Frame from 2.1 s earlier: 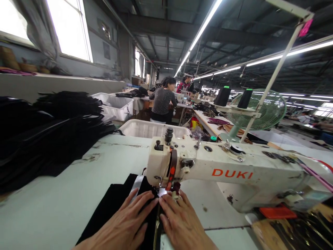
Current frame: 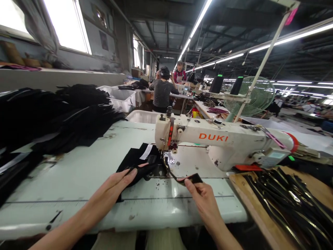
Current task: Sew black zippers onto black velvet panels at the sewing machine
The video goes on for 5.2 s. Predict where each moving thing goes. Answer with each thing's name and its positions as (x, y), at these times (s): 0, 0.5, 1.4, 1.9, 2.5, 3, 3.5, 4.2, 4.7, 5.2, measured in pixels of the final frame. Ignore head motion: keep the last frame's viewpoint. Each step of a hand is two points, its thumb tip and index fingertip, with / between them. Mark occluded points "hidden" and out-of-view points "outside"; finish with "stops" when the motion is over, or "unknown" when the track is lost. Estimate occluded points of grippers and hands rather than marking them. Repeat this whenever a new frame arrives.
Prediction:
black velvet panel with leather trim and white label: (136, 165) (134, 182) (136, 180) (137, 174) (138, 167) (138, 168) (140, 169) (139, 158) (141, 150) (141, 148)
black zipper with gold teeth: (176, 178) (163, 187) (162, 183) (162, 171) (163, 174) (162, 177) (164, 178) (162, 168) (162, 161) (162, 158)
left hand: (138, 167)/(147, 165) (139, 216)/(163, 201) (150, 215)/(166, 203) unknown
right hand: (185, 180)/(178, 185) (166, 223)/(157, 216) (162, 196)/(160, 191) (165, 176)/(158, 168) (169, 162)/(166, 160) (169, 159)/(168, 159) unknown

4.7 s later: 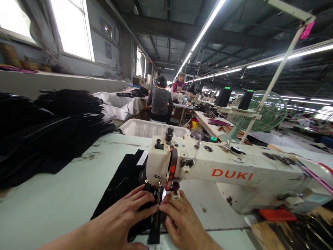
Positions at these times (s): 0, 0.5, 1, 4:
black velvet panel with leather trim and white label: (127, 186) (130, 178) (130, 177) (196, 233)
black zipper with gold teeth: (158, 203) (158, 196) (160, 196) (152, 240)
left hand: outside/(162, 210) (140, 245)/(157, 201) (145, 240)/(158, 197) outside
right hand: (170, 217)/(157, 214) (169, 212)/(156, 201) (167, 210)/(158, 196) (157, 245)/(150, 229)

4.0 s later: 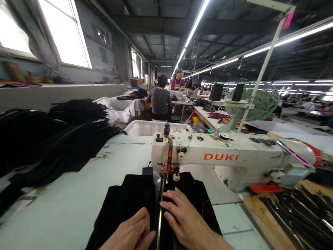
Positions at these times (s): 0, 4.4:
black velvet panel with leather trim and white label: (195, 205) (196, 172)

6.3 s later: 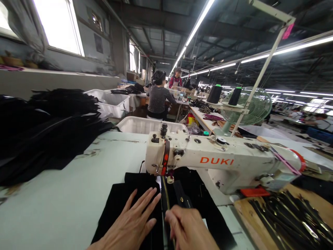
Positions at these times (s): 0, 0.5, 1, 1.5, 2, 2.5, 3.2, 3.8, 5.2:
black velvet panel with leather trim and white label: (197, 203) (191, 207) (189, 204) (191, 207) (188, 206) (186, 200) stops
black zipper with gold teeth: (166, 198) (156, 211) (156, 209) (157, 206) (157, 207) (156, 203) stops
plain black velvet panel: (127, 207) (123, 210) (123, 204) (124, 210) (123, 205) (123, 200) (124, 197) (124, 198) (125, 194)
left hand: (151, 217)/(162, 197) (139, 224)/(152, 202) (138, 203)/(146, 191) (142, 226)/(154, 203) (140, 226)/(159, 205) (141, 216)/(160, 192) (141, 215)/(156, 194) (140, 213)/(155, 196) (139, 214)/(157, 189)
right hand: (167, 214)/(164, 230) (157, 212)/(151, 199) (158, 216)/(151, 210) (158, 217)/(153, 208) (158, 213)/(155, 195) (160, 202)/(156, 191) (160, 207)/(156, 196) (163, 205)/(156, 195) (163, 198)/(155, 187)

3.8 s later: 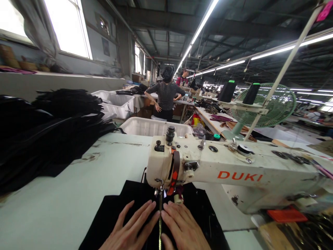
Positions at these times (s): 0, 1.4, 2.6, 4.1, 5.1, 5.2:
black velvet panel with leather trim and white label: (198, 217) (196, 214) outside outside outside (206, 247)
black zipper with gold teeth: (160, 222) (161, 221) (164, 248) outside (162, 249) (162, 246)
plain black velvet panel: (122, 215) (124, 210) outside outside outside outside
left hand: (141, 236)/(160, 215) (140, 238)/(162, 206) outside outside outside outside
right hand: (169, 226)/(161, 213) (169, 217)/(160, 203) outside outside outside outside

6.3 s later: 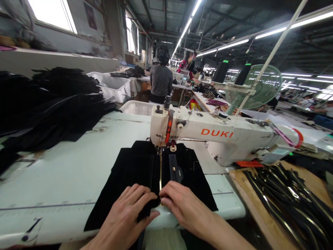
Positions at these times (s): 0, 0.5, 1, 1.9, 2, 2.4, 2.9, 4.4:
left hand: (154, 203)/(158, 199) (142, 203)/(157, 205) (145, 196)/(157, 198) (143, 203)/(152, 208) (131, 210)/(153, 206) (132, 214)/(152, 209) (136, 215)/(160, 204) (133, 215)/(157, 206)
right hand: (166, 202)/(160, 201) (171, 199)/(160, 199) (162, 197)/(157, 199) (164, 209)/(155, 207) (164, 212)/(156, 208) (161, 203)/(157, 205) (164, 203)/(162, 203) (163, 202)/(158, 206)

